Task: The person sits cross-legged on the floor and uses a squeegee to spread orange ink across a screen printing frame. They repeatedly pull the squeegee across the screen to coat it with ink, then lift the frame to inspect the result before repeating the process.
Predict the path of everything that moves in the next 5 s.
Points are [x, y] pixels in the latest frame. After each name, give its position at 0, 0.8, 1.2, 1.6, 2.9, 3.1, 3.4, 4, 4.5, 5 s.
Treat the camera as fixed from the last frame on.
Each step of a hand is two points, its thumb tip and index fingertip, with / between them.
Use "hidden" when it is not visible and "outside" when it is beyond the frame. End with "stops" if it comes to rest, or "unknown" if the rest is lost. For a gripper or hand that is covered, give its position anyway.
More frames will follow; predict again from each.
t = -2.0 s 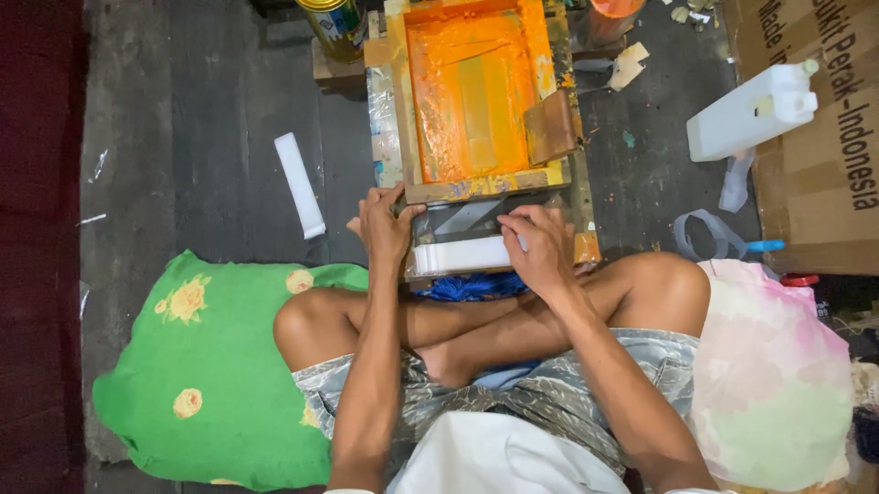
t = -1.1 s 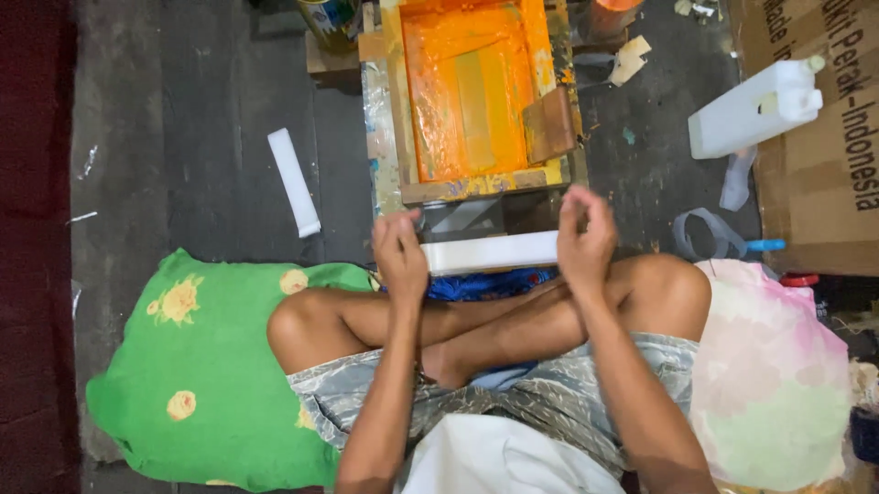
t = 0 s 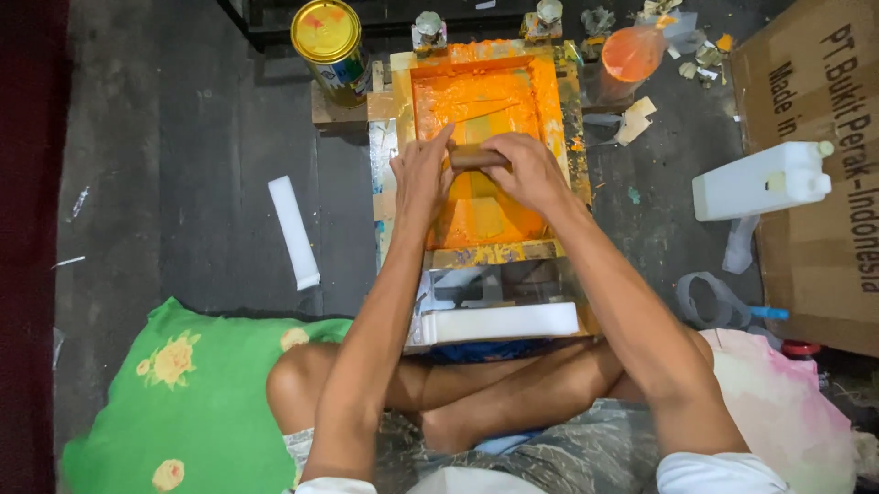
wooden squeegee: [477, 158] [496, 229] [490, 209] [482, 130] [487, 208] [486, 207] [486, 196] [478, 116] [487, 210] [489, 234]
left hand: [452, 163]/[450, 128] [464, 240]/[459, 209] [467, 236]/[451, 195] [457, 161]/[442, 118] [465, 231]/[452, 196] [464, 231]/[450, 196] [461, 223]/[447, 188] [454, 134]/[452, 113] [462, 214]/[452, 202] [454, 242]/[455, 216]
right hand: [490, 164]/[478, 151] [505, 248]/[511, 225] [512, 238]/[519, 192] [504, 156]/[512, 111] [512, 226]/[522, 184] [508, 221]/[524, 181] [507, 214]/[524, 173] [499, 127]/[504, 95] [516, 214]/[506, 203] [511, 244]/[513, 227]

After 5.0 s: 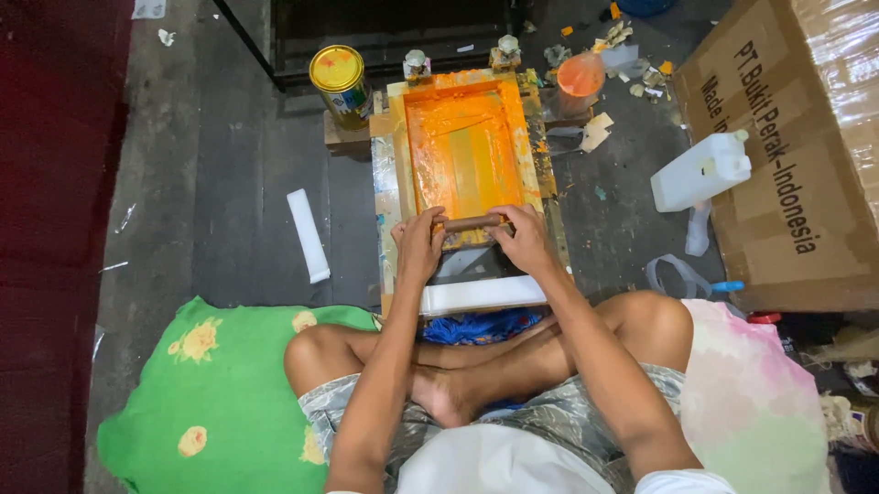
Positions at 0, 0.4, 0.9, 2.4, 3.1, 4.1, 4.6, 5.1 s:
wooden squeegee: [471, 222] [468, 199] [459, 133] [465, 194] [459, 143] [466, 217] [462, 175] [460, 139]
left hand: [443, 232]/[443, 210] [447, 217]/[440, 189] [441, 148]/[437, 131] [448, 213]/[437, 186] [436, 155]/[440, 141] [441, 233]/[442, 208] [442, 196]/[429, 164] [436, 150]/[439, 136]
right hand: [489, 227]/[489, 213] [483, 211]/[492, 175] [476, 143]/[476, 116] [485, 205]/[485, 167] [477, 143]/[471, 130] [490, 225]/[483, 204] [480, 190]/[482, 150] [476, 140]/[471, 125]

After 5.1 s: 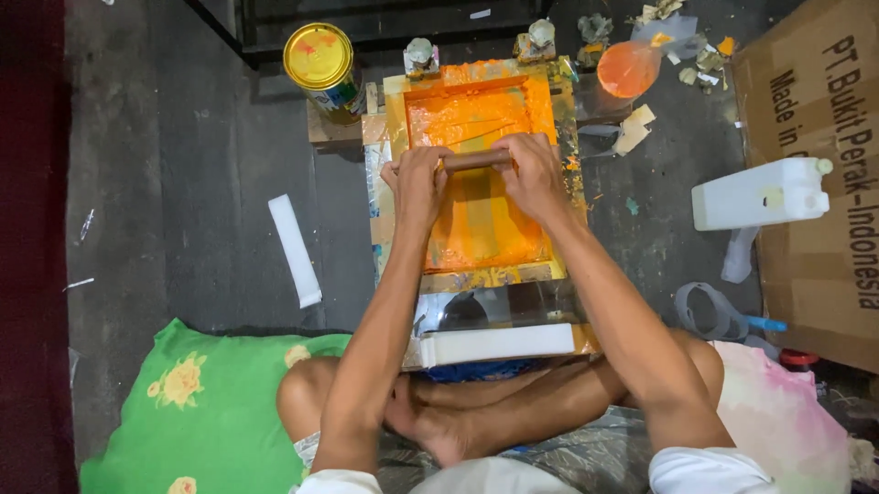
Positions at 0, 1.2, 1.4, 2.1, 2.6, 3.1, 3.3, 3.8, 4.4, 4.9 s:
wooden squeegee: [477, 161] [482, 248] [478, 220] [477, 170] [484, 247] [482, 259] [481, 240] [475, 160] [479, 221] [483, 269]
left hand: [447, 171]/[451, 154] [455, 270]/[444, 233] [452, 245]/[437, 204] [446, 174]/[447, 161] [448, 254]/[453, 229] [457, 274]/[450, 243] [456, 260]/[444, 224] [449, 176]/[446, 154] [442, 226]/[445, 215] [450, 278]/[454, 253]
right hand: [497, 163]/[491, 147] [504, 268]/[510, 224] [503, 244]/[511, 195] [503, 176]/[494, 160] [512, 251]/[503, 247] [506, 275]/[503, 240] [502, 259]/[506, 214] [496, 170]/[498, 130] [509, 228]/[494, 216] [516, 285]/[505, 269]

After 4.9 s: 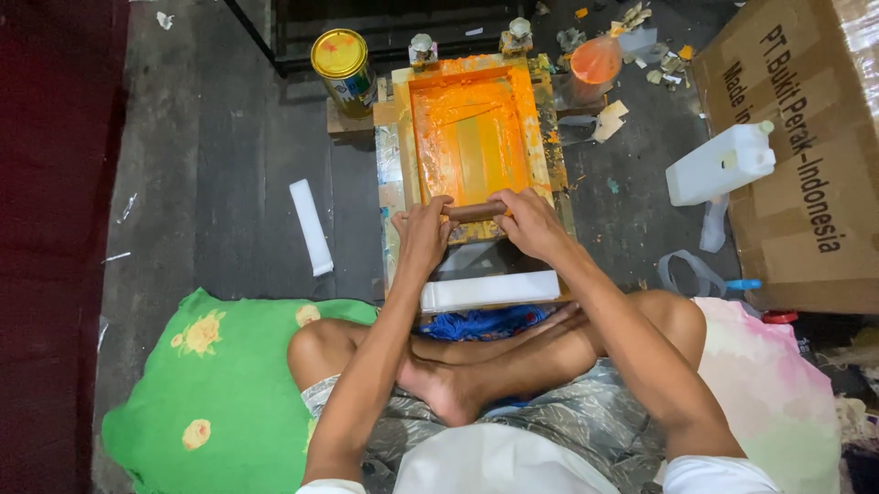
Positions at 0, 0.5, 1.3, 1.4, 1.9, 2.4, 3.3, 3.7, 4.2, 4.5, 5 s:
wooden squeegee: [475, 211] [473, 178] [474, 161] [472, 174] [473, 212] [471, 178] [470, 173] [472, 209] [478, 205] [536, 179] [538, 178]
left hand: [447, 226]/[450, 202] [450, 194]/[441, 164] [445, 160]/[448, 150] [443, 175]/[446, 171] [444, 223]/[448, 202] [447, 197]/[439, 163] [442, 173]/[445, 161] [442, 220]/[447, 194] [466, 231]/[426, 188] [467, 230]/[425, 188] [452, 244]/[406, 191]
right hand: [503, 219]/[493, 204] [492, 187]/[491, 143] [494, 160]/[483, 148] [493, 170]/[483, 164] [498, 218]/[489, 201] [488, 188]/[488, 147] [493, 170]/[482, 161] [496, 209]/[489, 197] [485, 211]/[491, 203] [530, 191]/[545, 199] [553, 213]/[567, 207]

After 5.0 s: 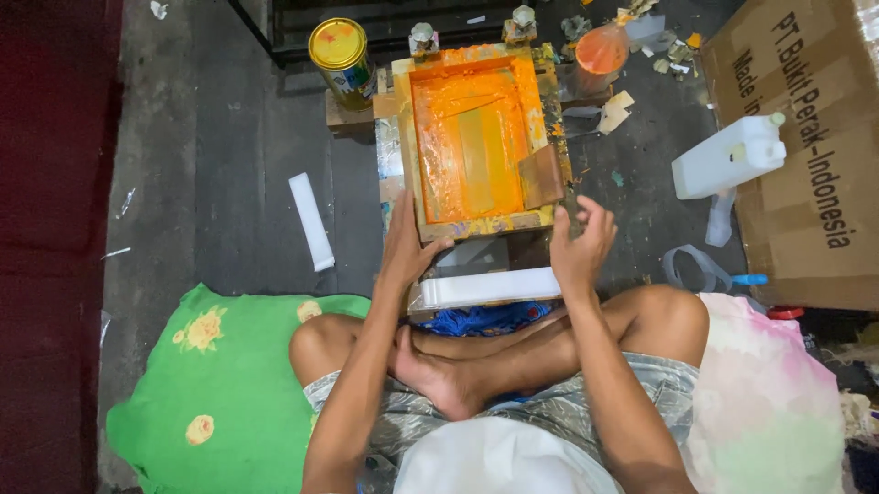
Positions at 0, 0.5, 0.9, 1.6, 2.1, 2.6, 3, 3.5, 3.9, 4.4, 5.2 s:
wooden screen printing frame with orange ink: [474, 141] [475, 122] [476, 87] [475, 137] stops
translucent white strip: hidden [483, 224] [471, 193] [512, 222] [348, 191] [304, 218] [315, 214] [316, 214] [314, 212] [308, 222] [308, 222]
left hand: [457, 241]/[410, 186] [427, 214]/[386, 168] [409, 151]/[349, 111] [433, 243]/[389, 185] [332, 212]/[363, 210] [305, 227]/[311, 227] [307, 225]/[307, 225] [316, 223]/[312, 223] [309, 223]/[306, 220] [393, 254]/[394, 242] [451, 281]/[453, 280]
right hand: [562, 209]/[576, 202] [503, 253]/[500, 248] [486, 246]/[482, 233] [566, 202]/[560, 202] [376, 228]/[364, 222] [326, 226]/[327, 213] [333, 222]/[328, 216] [333, 224]/[333, 220] [335, 219]/[334, 215] [450, 223]/[445, 214] [515, 288]/[514, 271]

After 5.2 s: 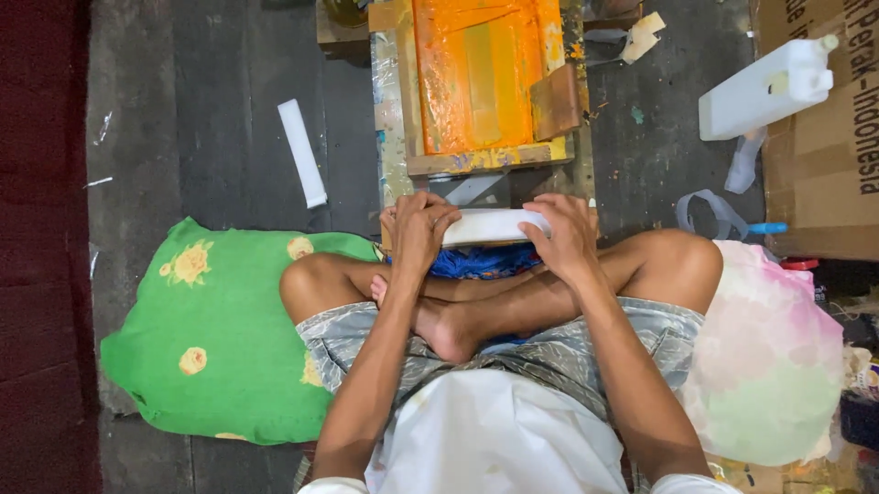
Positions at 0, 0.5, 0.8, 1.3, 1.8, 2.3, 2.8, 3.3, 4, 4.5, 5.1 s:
translucent white strip: [492, 225] [466, 210] [465, 204] [460, 182] [532, 143] [495, 113] [468, 110] [467, 95] [470, 94] [468, 99] [463, 102]
left hand: [455, 214]/[458, 213] [445, 200]/[454, 198] [405, 195]/[413, 194] [509, 188]/[513, 174] [459, 140]/[472, 130] [448, 115]/[464, 151] [415, 108]/[433, 146] [416, 96]/[434, 134] [420, 97]/[437, 133] [417, 100]/[436, 136] [407, 118]/[429, 118]
right hand: [524, 225]/[524, 206] [485, 208]/[484, 208] [525, 195]/[522, 187] [524, 184]/[523, 173] [582, 146]/[579, 147] [526, 109]/[521, 130] [498, 108]/[493, 131] [499, 90]/[497, 111] [509, 90]/[505, 109] [511, 93]/[508, 108] [526, 102]/[513, 105]

